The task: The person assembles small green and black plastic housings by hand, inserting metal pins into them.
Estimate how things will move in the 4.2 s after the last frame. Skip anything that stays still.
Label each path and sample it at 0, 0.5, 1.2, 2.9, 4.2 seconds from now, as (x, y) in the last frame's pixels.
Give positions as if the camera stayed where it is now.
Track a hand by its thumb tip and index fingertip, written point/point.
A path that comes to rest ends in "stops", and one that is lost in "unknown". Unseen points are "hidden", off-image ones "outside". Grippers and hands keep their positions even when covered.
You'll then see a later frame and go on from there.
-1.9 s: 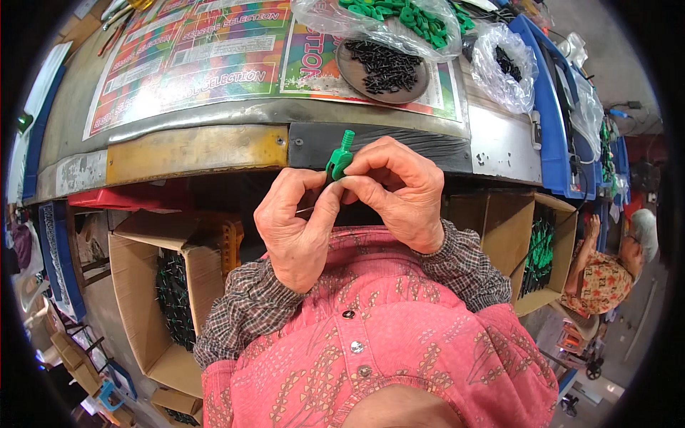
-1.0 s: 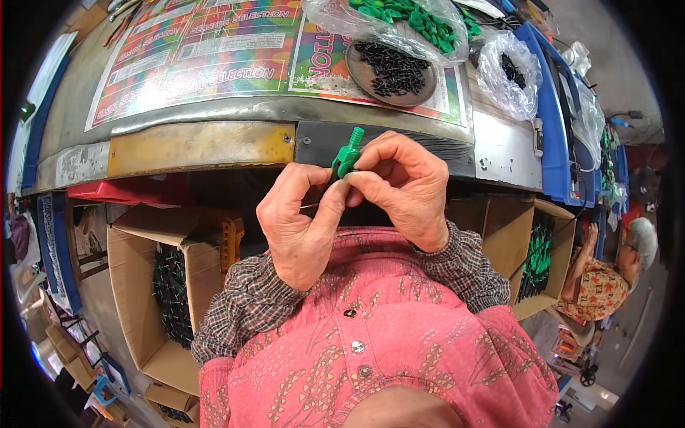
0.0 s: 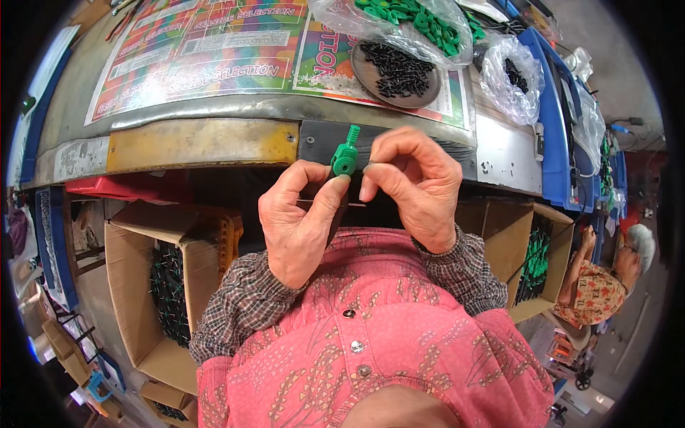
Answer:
black compass with green head: (344, 167) (358, 176) (356, 173) (310, 131) (312, 139)
left hand: (343, 184)/(338, 187) (355, 191)/(352, 196) (352, 190)/(349, 190) (304, 156)/(297, 147) (312, 165)/(300, 157)
right hand: (367, 170)/(376, 159) (375, 137)/(378, 133) (370, 135)/(373, 129) (314, 154)/(327, 139) (316, 160)/(327, 142)

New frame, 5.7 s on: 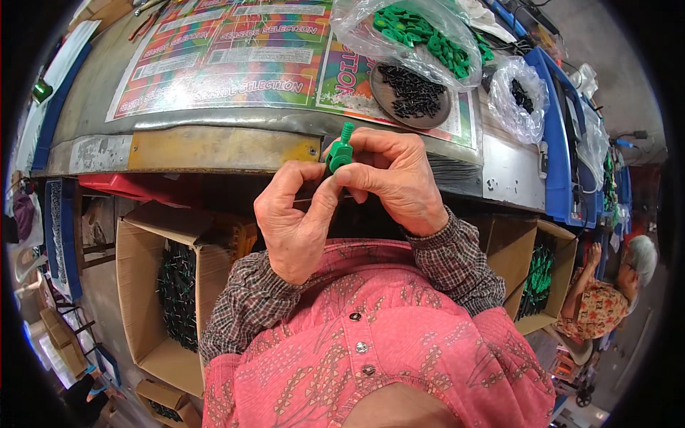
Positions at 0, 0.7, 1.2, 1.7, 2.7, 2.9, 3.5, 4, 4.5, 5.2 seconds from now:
black compass with green head: (338, 160) (338, 158) (328, 162) (231, 59) (258, 6) stops
left hand: (337, 180)/(330, 177) (334, 181)/(330, 177) (316, 177)/(315, 170) (229, 77)/(219, 61) (240, 13)/outside (213, 46)/(223, 26) (151, 273)/(148, 269) (169, 263)/(164, 260) (175, 259)/(167, 258) (153, 260)/(149, 259)
right hand: (341, 172)/(332, 158) (335, 167)/(329, 158) (357, 148)/(347, 139) (362, 157)/(356, 151) (364, 169)/(359, 156) (370, 164)/(361, 154) (376, 139)/(368, 135) (376, 136)/(371, 132) (378, 136)/(371, 134) (369, 141)/(362, 138)

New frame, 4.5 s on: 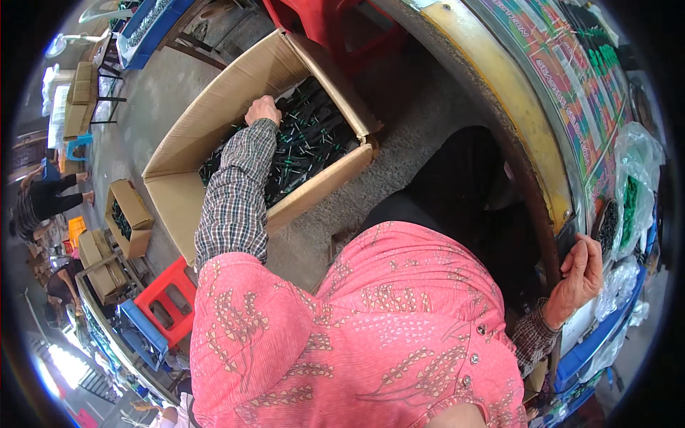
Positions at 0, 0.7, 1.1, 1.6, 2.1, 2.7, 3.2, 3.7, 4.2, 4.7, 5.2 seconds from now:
black compass legs with metal spindle: hidden (268, 93) (423, 138) (546, 258) (547, 264) (549, 264) (552, 283) (555, 287) (552, 288) (553, 271) (542, 293)
left hand: (277, 113)/(269, 106) (272, 100)/(265, 94) (423, 119)/(430, 110) (558, 251)/(565, 235) (555, 259)/(566, 244) (559, 253)/(562, 242) (562, 275)/(564, 267) (566, 284)/(565, 273) (563, 286)/(560, 273) (558, 273)/(563, 256) (554, 290)/(557, 272)
right hand: (581, 243)/(579, 235) (580, 243)/(578, 236) (570, 253)/(574, 247) (542, 265)/(541, 256) (539, 274)/(547, 258) (539, 277)/(555, 264) (543, 297)/(560, 286) (616, 305)/(617, 302) (613, 277)/(614, 275) (626, 294)/(628, 290) (587, 311)/(590, 307)

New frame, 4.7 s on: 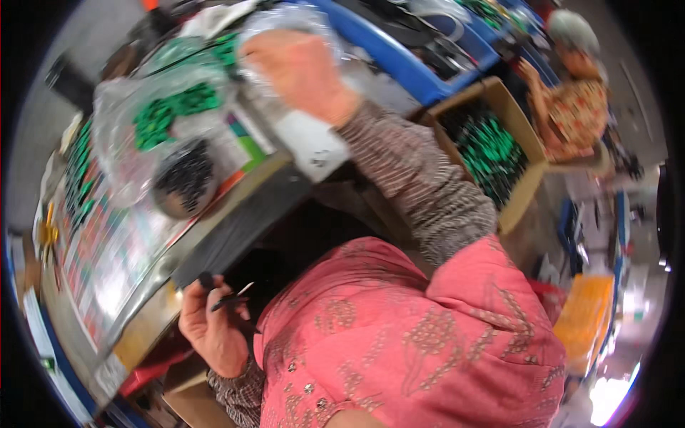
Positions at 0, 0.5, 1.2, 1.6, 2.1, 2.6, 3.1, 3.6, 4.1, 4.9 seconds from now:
black compass legs with metal spindle: (217, 300) (241, 307) (254, 307) (259, 305) (261, 304) (248, 306) (237, 307) (239, 307) (240, 306) (243, 318)
small black disc with stem: hidden hidden (230, 289) (234, 288) (238, 282) (229, 279) (220, 281) (218, 281) (218, 279) hidden
left hand: (216, 295)/(207, 277) (230, 296)/(224, 280) (243, 298)/(239, 284) (247, 295)/(242, 284) (248, 289)/(247, 285) (232, 287)/(236, 286) (219, 295)/(227, 287) (217, 298)/(222, 285) (219, 298)/(222, 283) (233, 302)/(234, 296)
right hand: (256, 63)/(250, 59) (235, 237)/(229, 231) (236, 281)/(224, 270) (238, 280)/(225, 272) (241, 278)/(231, 270) (249, 281)/(233, 268) (243, 307)/(234, 294) (238, 298)/(243, 292) (236, 296)/(242, 294) (217, 287)/(219, 289)

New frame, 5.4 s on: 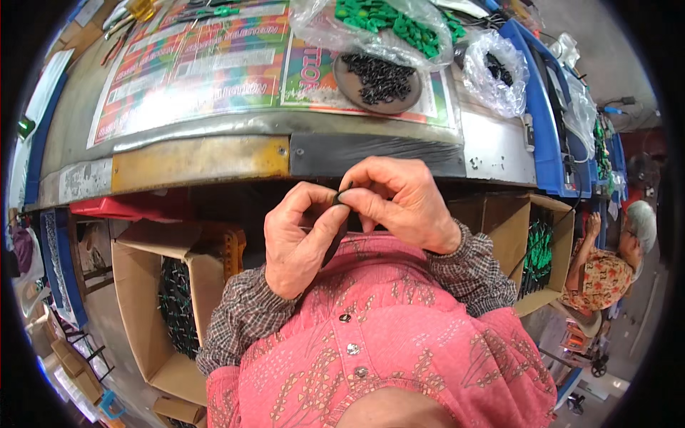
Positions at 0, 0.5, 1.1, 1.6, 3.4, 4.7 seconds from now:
black compass legs with metal spindle: (339, 227) (330, 214) (326, 207) (325, 211) (359, 230) (361, 225)
left hand: (342, 210)/(339, 207) (332, 203)/(331, 199) (326, 202)/(323, 196) (327, 200)/(328, 196) (361, 228)/(360, 219) (361, 232)/(359, 220)
right hand: (349, 196)/(347, 192) (381, 122)/(377, 115) (374, 33)/(384, 26) (391, 28)/(398, 19) (388, 193)/(378, 187) (390, 202)/(382, 194)

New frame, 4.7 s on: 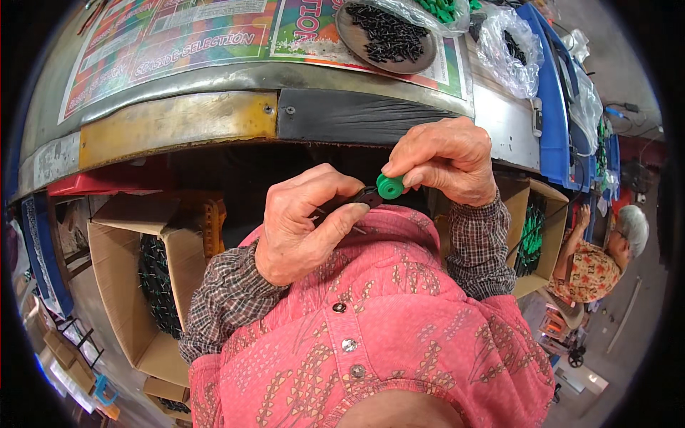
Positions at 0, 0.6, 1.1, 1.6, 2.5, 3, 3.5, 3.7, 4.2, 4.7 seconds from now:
black compass legs with metal spindle: (360, 202) (351, 199) (347, 202) (344, 194) (343, 215) (340, 218) (337, 209) (320, 203) (296, 184) (295, 186)
green plastic compass head: (391, 185) (371, 192) (371, 190) (368, 181) (367, 183) (358, 185) (358, 168) (339, 150) (296, 119) (295, 116)
left hand: (360, 210)/(358, 196) (355, 209)/(353, 196) (350, 209)/(343, 197) (350, 203)/(347, 192) (351, 204)/(346, 201) (347, 203)/(344, 202) (341, 194)/(342, 183) (328, 178)/(328, 170) (290, 146)/(291, 142) (292, 148)/(295, 138)
right hand: (399, 178)/(390, 167) (378, 185)/(372, 174) (375, 192)/(370, 175) (372, 175)/(367, 164) (368, 171)/(362, 164) (358, 168)/(356, 171) (373, 151)/(363, 136) (404, 92)/(408, 70) (398, 80)/(404, 60) (398, 86)/(402, 77)

